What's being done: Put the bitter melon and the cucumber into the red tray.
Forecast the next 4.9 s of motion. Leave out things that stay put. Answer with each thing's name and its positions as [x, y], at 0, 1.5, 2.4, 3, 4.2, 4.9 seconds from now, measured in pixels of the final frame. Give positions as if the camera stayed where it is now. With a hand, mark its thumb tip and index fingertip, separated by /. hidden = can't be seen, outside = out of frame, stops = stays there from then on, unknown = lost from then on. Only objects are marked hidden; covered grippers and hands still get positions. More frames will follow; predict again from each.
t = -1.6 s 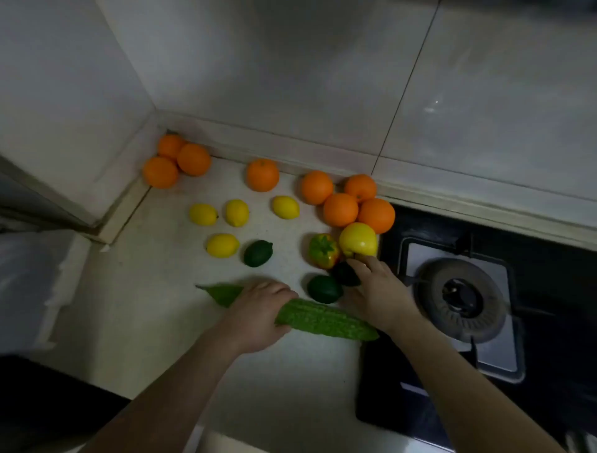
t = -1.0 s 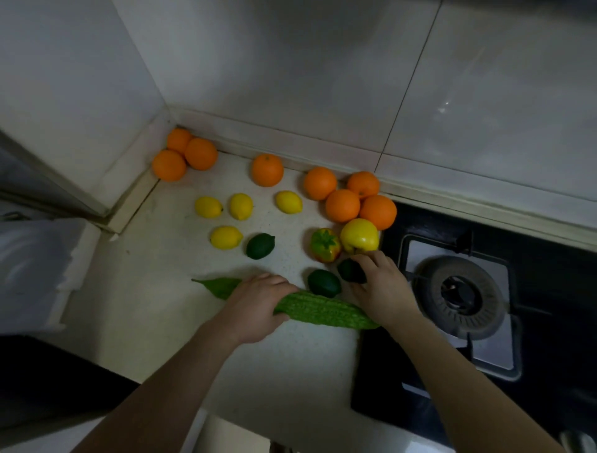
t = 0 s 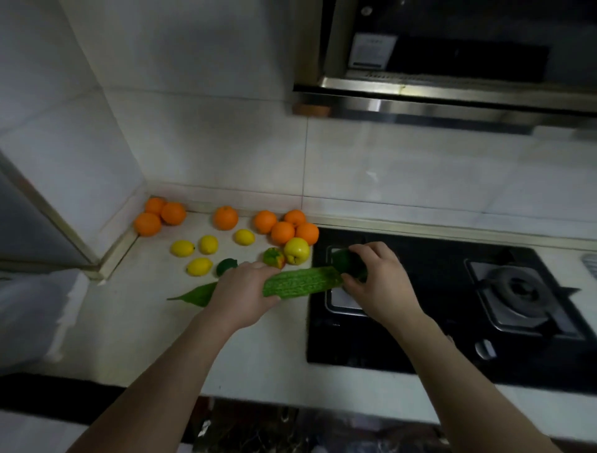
green bitter melon: [261, 287] outside outside outside outside outside
dark green lime: [347, 262] outside outside outside outside outside
left hand: [281, 298]/[283, 276] outside outside outside outside outside
right hand: [347, 276]/[352, 248] outside outside outside outside outside

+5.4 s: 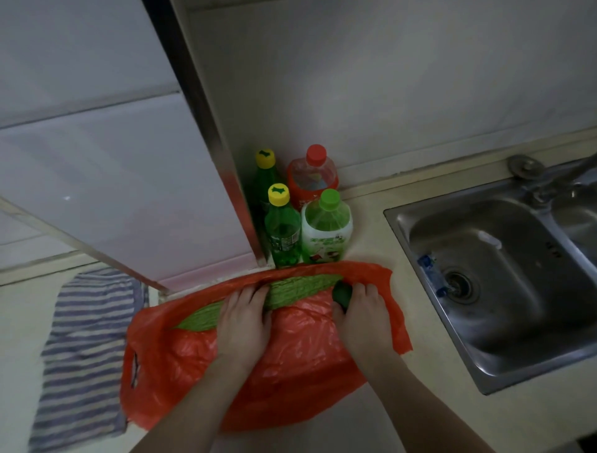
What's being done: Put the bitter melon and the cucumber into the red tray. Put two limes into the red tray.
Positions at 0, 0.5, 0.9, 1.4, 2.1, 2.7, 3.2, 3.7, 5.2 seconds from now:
left hand: [268, 319]/[264, 291] [263, 318]/[264, 286] [260, 322]/[258, 288] [213, 355]/[216, 308] outside unknown
right hand: [336, 299]/[352, 288] [337, 299]/[352, 288] [334, 311]/[346, 295] [326, 375]/[335, 348] outside unknown

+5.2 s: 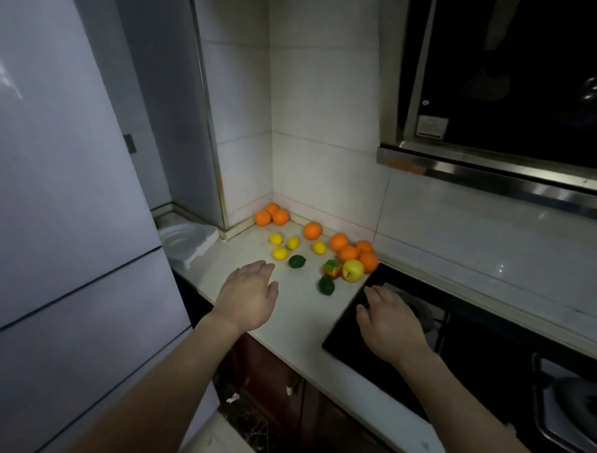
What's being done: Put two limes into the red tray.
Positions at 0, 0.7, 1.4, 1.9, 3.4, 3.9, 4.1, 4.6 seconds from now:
dark green lime: [297, 262] [297, 262] [297, 262] [301, 259] [284, 231] [334, 264] [389, 301] outside
dark green lime: [326, 285] [326, 285] [326, 285] [326, 283] [329, 253] [398, 313] [485, 386] outside
left hand: [276, 279]/[272, 262] [284, 244]/[283, 234] [298, 254]/[299, 250] [300, 263]/[304, 255] [282, 240]/[284, 223] [331, 277]/[336, 256] [387, 315]/[394, 288] outside
right hand: [361, 304]/[366, 293] [331, 260]/[337, 258] [321, 275]/[330, 271] [320, 283]/[326, 275] [315, 256]/[336, 241] [379, 317]/[414, 303] [456, 389]/[511, 377] outside

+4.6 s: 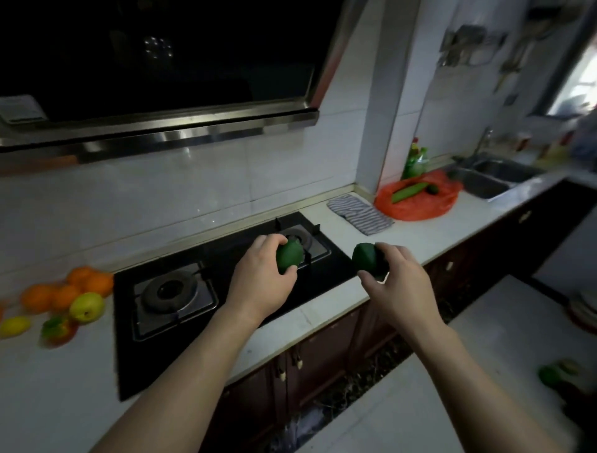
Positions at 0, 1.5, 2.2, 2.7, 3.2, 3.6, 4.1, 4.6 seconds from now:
dark green lime: [289, 254] [459, 170] [438, 163] [431, 175] [424, 191] [421, 195] [420, 196] [423, 192]
dark green lime: [368, 259] [508, 181] [470, 168] [448, 177] [433, 190] [428, 193] [426, 195] [429, 190]
left hand: [294, 263]/[286, 239] [467, 173]/[461, 160] [444, 163]/[439, 155] [438, 173]/[431, 168] [431, 188]/[424, 184] [427, 192]/[421, 188] [427, 193]/[421, 189] [429, 189]/[420, 183]
right hand: [360, 271]/[373, 244] [507, 182]/[513, 174] [468, 167]/[470, 161] [449, 174]/[450, 170] [435, 186]/[435, 184] [430, 189]/[430, 186] [429, 192]/[429, 188] [436, 189]/[432, 184]

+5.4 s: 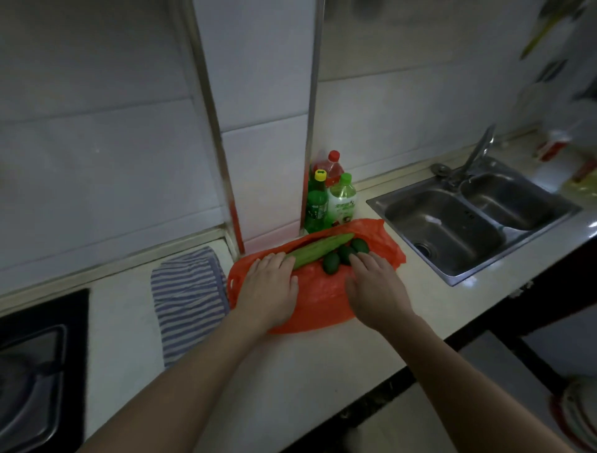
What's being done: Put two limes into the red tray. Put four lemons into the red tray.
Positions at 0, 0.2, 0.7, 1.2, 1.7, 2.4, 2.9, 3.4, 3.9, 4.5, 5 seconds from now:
left hand: [296, 274]/[293, 255] [287, 282]/[283, 262] [277, 354]/[270, 323] outside unknown
right hand: [348, 272]/[350, 253] [355, 282]/[358, 262] [390, 349]/[388, 314] outside/[330, 406] outside unknown

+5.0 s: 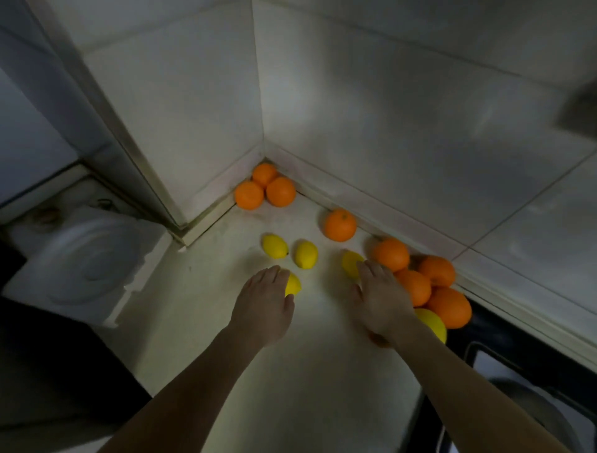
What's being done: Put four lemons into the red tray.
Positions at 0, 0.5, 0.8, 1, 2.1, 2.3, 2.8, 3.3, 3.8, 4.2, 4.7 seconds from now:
yellow lemon: [290, 284] [290, 285] [292, 285] [291, 282] outside hidden hidden hidden hidden hidden hidden
yellow lemon: [353, 264] [349, 262] [349, 262] [348, 261] outside hidden hidden hidden hidden hidden hidden
left hand: [290, 300]/[286, 278] [290, 297]/[291, 272] [292, 295]/[293, 273] [294, 292]/[292, 269] outside unknown
right hand: [354, 284]/[358, 262] [343, 273]/[349, 246] [355, 272]/[351, 244] [355, 272]/[351, 244] outside unknown

